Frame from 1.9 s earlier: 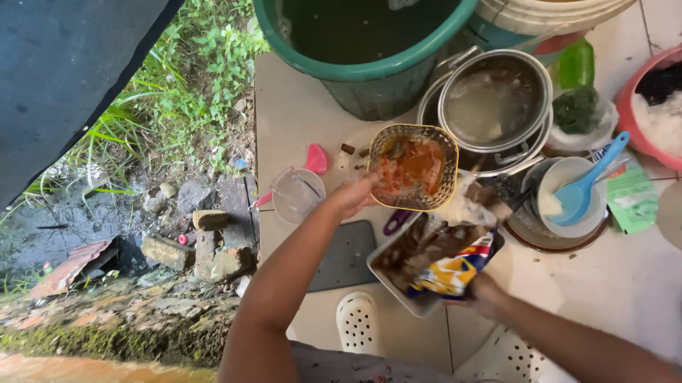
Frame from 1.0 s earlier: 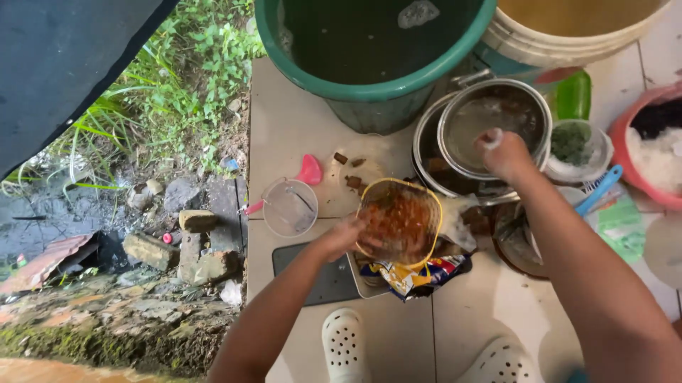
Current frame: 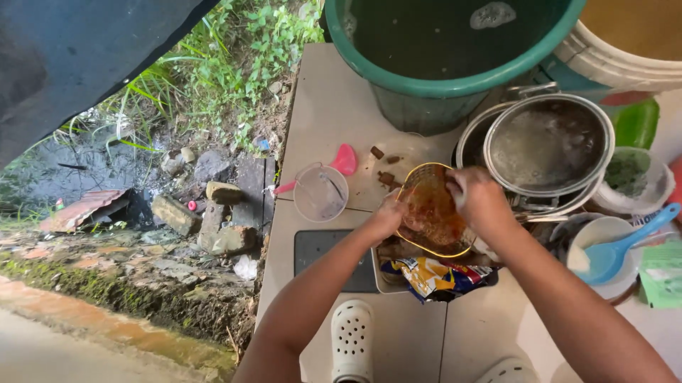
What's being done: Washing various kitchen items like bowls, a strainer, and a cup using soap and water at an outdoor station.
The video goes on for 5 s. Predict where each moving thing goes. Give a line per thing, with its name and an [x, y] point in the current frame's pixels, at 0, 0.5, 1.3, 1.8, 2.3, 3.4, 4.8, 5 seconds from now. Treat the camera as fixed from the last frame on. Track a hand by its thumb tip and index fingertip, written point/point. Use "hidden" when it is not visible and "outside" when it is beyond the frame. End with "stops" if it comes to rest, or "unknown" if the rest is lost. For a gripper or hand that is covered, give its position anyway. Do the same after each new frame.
yellow-rimmed square glass bowl: [435, 211] [444, 210] [436, 205] [440, 211] [444, 216] [426, 210] [458, 218] [445, 206]
left hand: [407, 203]/[417, 194] [406, 202]/[409, 191] [411, 191]/[414, 185] [408, 204]/[409, 190] [406, 212]/[408, 206] [394, 200]/[399, 197] [417, 204]/[416, 202] [410, 198]/[412, 193]
right hand: [454, 194]/[446, 178] [440, 206]/[439, 191] [446, 211]/[448, 194] [431, 221]/[438, 200] [414, 252]/[417, 233] [481, 188]/[473, 185] [439, 209]/[435, 199] [449, 209]/[451, 201]

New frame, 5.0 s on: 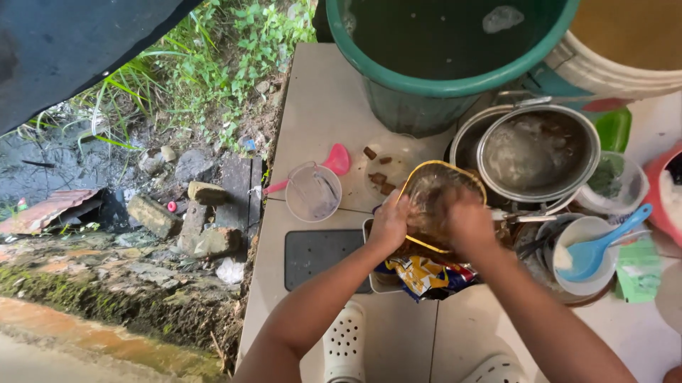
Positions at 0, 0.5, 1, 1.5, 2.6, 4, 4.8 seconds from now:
yellow-rimmed square glass bowl: [440, 205] [435, 203] [431, 208] [430, 200] [472, 195] [465, 201] [474, 191]
green scouring pad: [605, 176] [605, 176] [605, 176] [605, 176] [529, 189] [443, 215] [458, 207]
left hand: [407, 198]/[408, 193] [401, 198]/[404, 189] [390, 207]/[404, 180] [396, 206]/[391, 184] [436, 191]/[429, 176] [425, 213]/[425, 181] [430, 204]/[434, 160]
right hand: [444, 208]/[446, 201] [443, 229]/[433, 216] [513, 169]/[522, 169] [460, 198]/[438, 188] [547, 179]/[540, 173] [463, 249]/[452, 227] [448, 243]/[451, 208]

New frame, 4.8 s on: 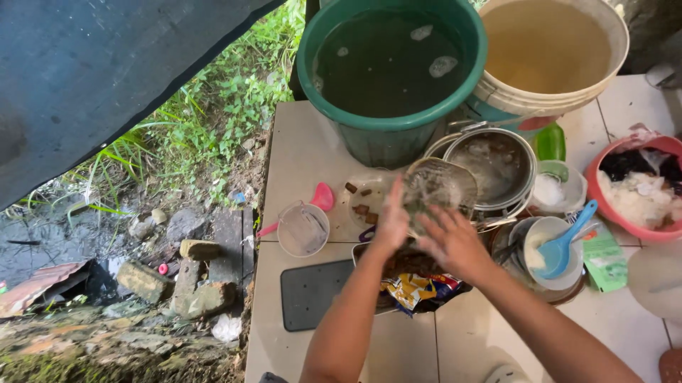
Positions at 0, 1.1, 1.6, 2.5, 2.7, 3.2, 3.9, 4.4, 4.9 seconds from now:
yellow-rimmed square glass bowl: [439, 196] [435, 217] [442, 227] [432, 209] [432, 211] [434, 250] [440, 229] [438, 220] [419, 229]
green scouring pad: [428, 211] [486, 209] [436, 196] [416, 213] [478, 179] [455, 242] [453, 234] [425, 224] [416, 241]
left hand: [405, 212]/[403, 174] [381, 194]/[397, 210] [406, 200]/[415, 219] [396, 205]/[415, 203] [384, 196]/[401, 201] [429, 225]/[437, 226] [414, 214]/[413, 201] [408, 210]/[406, 193] [403, 217]/[406, 201]
right hand: [425, 241]/[422, 210] [472, 202]/[474, 205] [454, 198]/[454, 182] [418, 223]/[425, 210] [464, 181]/[478, 174] [456, 248]/[453, 234] [458, 252]/[443, 237] [434, 236]/[427, 225] [422, 274]/[414, 252]

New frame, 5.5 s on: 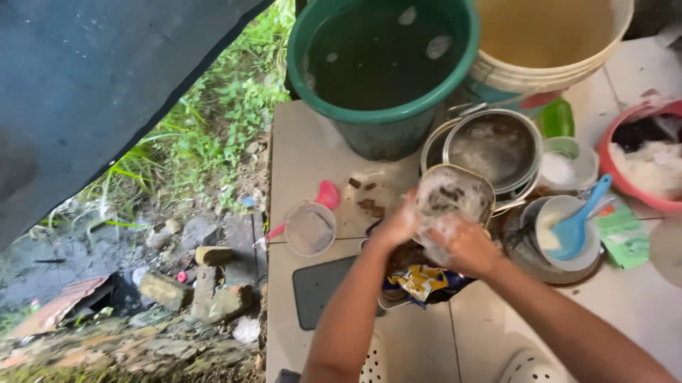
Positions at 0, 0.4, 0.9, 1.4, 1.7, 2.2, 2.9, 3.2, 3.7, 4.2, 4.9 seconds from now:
yellow-rimmed square glass bowl: [454, 202] [442, 196] [449, 183] [421, 218] [435, 213] [425, 206] [393, 224] [301, 186] [295, 186] stops
green scouring pad: [436, 234] [432, 226] [433, 217] [459, 215] [398, 213] [399, 232] [470, 190] [492, 199] [479, 192] [472, 190] [497, 197]
clear glass dish with brown scraps: [374, 195] [374, 195] [374, 195] [374, 195] [374, 195] [374, 195] [374, 195] [374, 195] [374, 195] [362, 189] [357, 187]
left hand: [411, 207]/[412, 190] [411, 197]/[406, 176] [405, 200]/[404, 183] [377, 188]/[399, 192] [390, 207]/[404, 206] [377, 202]/[402, 196] [399, 225]/[384, 222] [316, 190]/[316, 192] [340, 208]/[339, 210] [355, 224]/[358, 225] [345, 227]/[332, 212]
right hand: [440, 254]/[428, 231] [436, 240]/[427, 226] [448, 238]/[431, 217] [435, 224]/[430, 210] [392, 225]/[399, 214] [398, 243]/[396, 227] [473, 174]/[470, 175] [495, 181]/[495, 183] [482, 179]/[483, 182] [474, 197]/[478, 179] [504, 179]/[497, 180]

